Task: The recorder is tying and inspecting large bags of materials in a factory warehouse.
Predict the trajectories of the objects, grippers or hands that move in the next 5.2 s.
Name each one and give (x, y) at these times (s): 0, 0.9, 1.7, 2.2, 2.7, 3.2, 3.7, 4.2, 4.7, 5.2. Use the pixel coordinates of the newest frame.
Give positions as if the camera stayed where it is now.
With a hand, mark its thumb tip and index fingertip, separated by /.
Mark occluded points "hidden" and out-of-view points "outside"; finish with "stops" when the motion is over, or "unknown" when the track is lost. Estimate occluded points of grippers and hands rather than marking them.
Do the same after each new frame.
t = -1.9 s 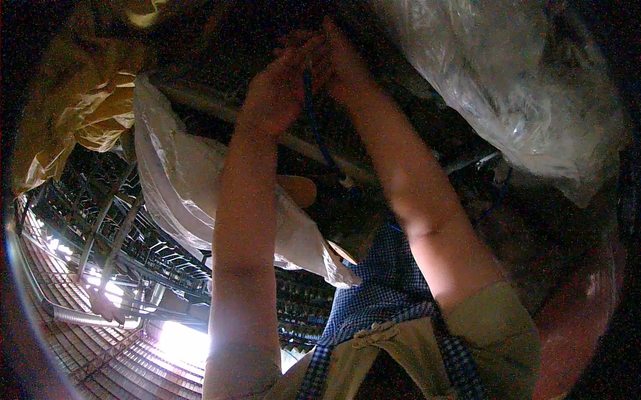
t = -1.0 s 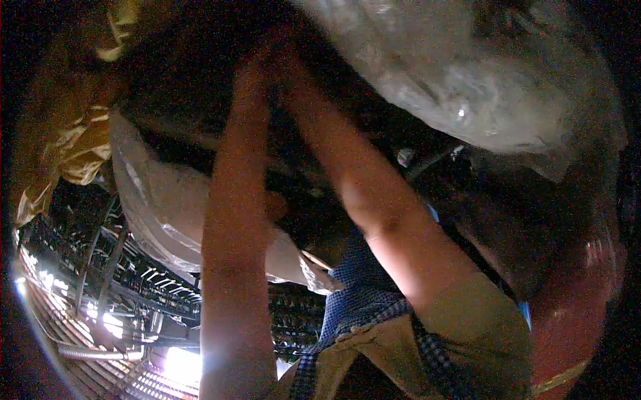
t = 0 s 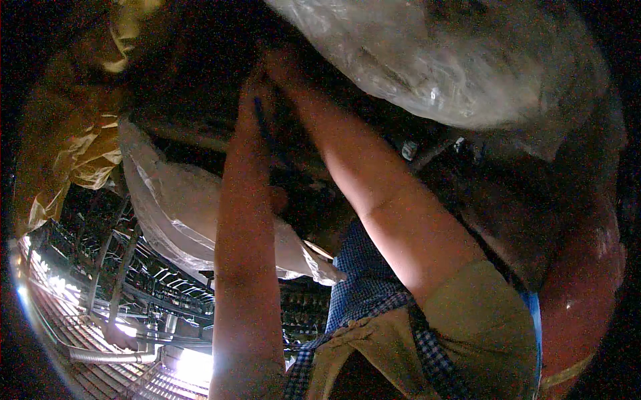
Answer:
left hand: (272, 46)/(276, 36) (258, 62)/(264, 51) (243, 34)/(255, 37) (240, 45)/(245, 34) (235, 70)/(245, 60) (245, 68)/(256, 60) (243, 62)/(252, 51) (246, 64)/(257, 55) (247, 65)/(244, 54) (253, 64)/(238, 55)
right hand: (260, 32)/(245, 48) (257, 50)/(257, 41) (259, 51)/(252, 49) (241, 41)/(237, 38) (236, 89)/(228, 60) (244, 76)/(243, 61) (251, 52)/(247, 56) (245, 62)/(240, 57) (258, 60)/(248, 57) (267, 59)/(265, 53)

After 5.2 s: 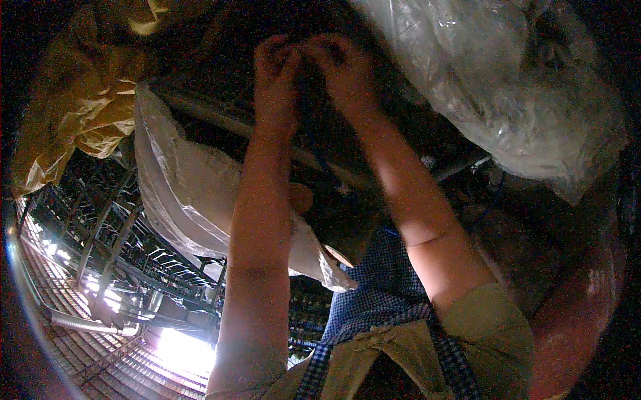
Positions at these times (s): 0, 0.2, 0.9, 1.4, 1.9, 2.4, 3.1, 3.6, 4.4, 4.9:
left hand: (298, 52)/(281, 39) (298, 54)/(281, 40) (295, 60)/(277, 44) (294, 59)/(277, 43) (289, 56)/(272, 43) (293, 60)/(288, 46) (291, 73)/(301, 37) (291, 75)/(298, 38) (309, 70)/(316, 58) (298, 72)/(313, 47)
right hand: (311, 49)/(309, 42) (311, 56)/(311, 46) (307, 63)/(307, 55) (301, 61)/(307, 48) (309, 63)/(315, 49) (307, 43)/(308, 35) (297, 58)/(301, 45) (301, 62)/(302, 42) (312, 67)/(309, 61) (308, 44)/(311, 40)

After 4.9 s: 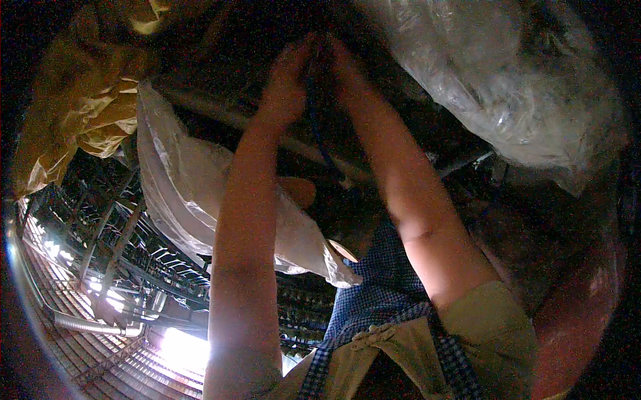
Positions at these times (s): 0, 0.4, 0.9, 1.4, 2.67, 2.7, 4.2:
blue hose with valve: (319, 138) (319, 138) (319, 138) (319, 138) (321, 156) (320, 156) (349, 147)
left hand: (300, 68)/(315, 42) (309, 66)/(319, 35) (309, 56)/(314, 42) (295, 33)/(295, 29) (353, 183)/(342, 166) (354, 182)/(342, 166) (339, 178)/(348, 164)
right hand: (309, 40)/(312, 36) (307, 22)/(318, 15) (310, 27)/(289, 35) (298, 32)/(293, 27) (374, 181)/(367, 172) (374, 181)/(368, 171) (357, 176)/(348, 156)

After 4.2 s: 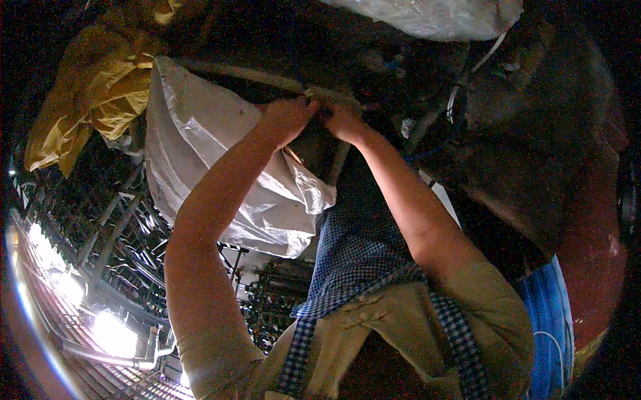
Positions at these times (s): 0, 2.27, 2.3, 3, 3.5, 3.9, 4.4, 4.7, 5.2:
left hand: (304, 114)/(310, 103) (252, 359)/(262, 365) (254, 358)/(264, 365) (266, 353)/(260, 351) (257, 347)/(254, 341) (246, 339)/(246, 336) (220, 328)/(218, 326) (211, 327)/(211, 326) (198, 326)/(198, 324)
right hand: (318, 111)/(309, 96) (238, 369)/(249, 372) (240, 370)/(250, 371) (267, 355)/(264, 356) (255, 348)/(253, 347) (242, 340)/(242, 340) (219, 329)/(218, 329) (210, 328)/(209, 329) (197, 326)/(196, 325)

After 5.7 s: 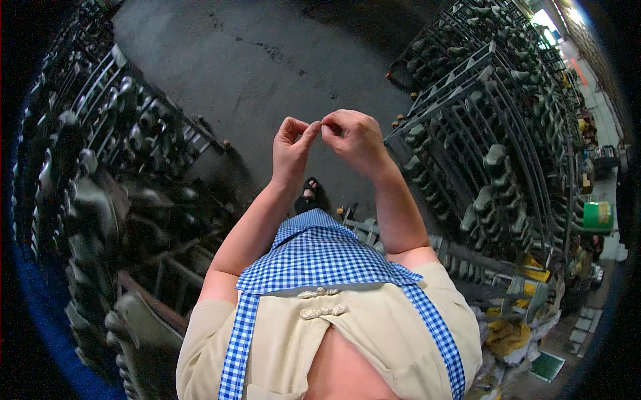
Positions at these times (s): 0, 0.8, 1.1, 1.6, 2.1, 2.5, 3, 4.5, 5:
left hand: (314, 127)/(310, 131) (367, 8)/(370, 11) outside outside outside outside outside outside outside
right hand: (325, 129)/(328, 125) (381, 13)/(379, 15) outside outside outside outside outside outside outside

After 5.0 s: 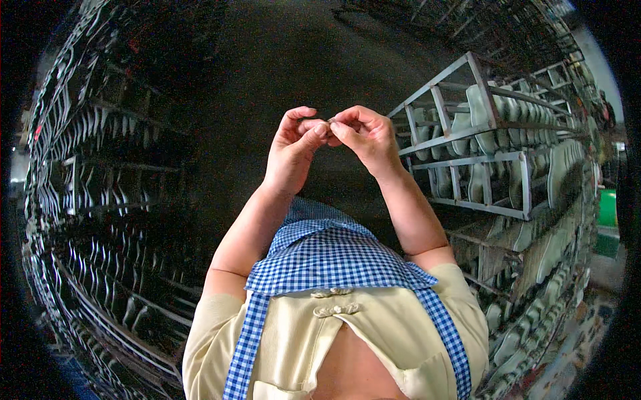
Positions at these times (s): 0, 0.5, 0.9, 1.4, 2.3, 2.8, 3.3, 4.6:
left hand: (317, 127)/(312, 110) (285, 31)/(283, 24) outside outside outside outside outside outside
right hand: (336, 126)/(332, 123) (299, 28)/(298, 28) outside outside outside outside outside outside

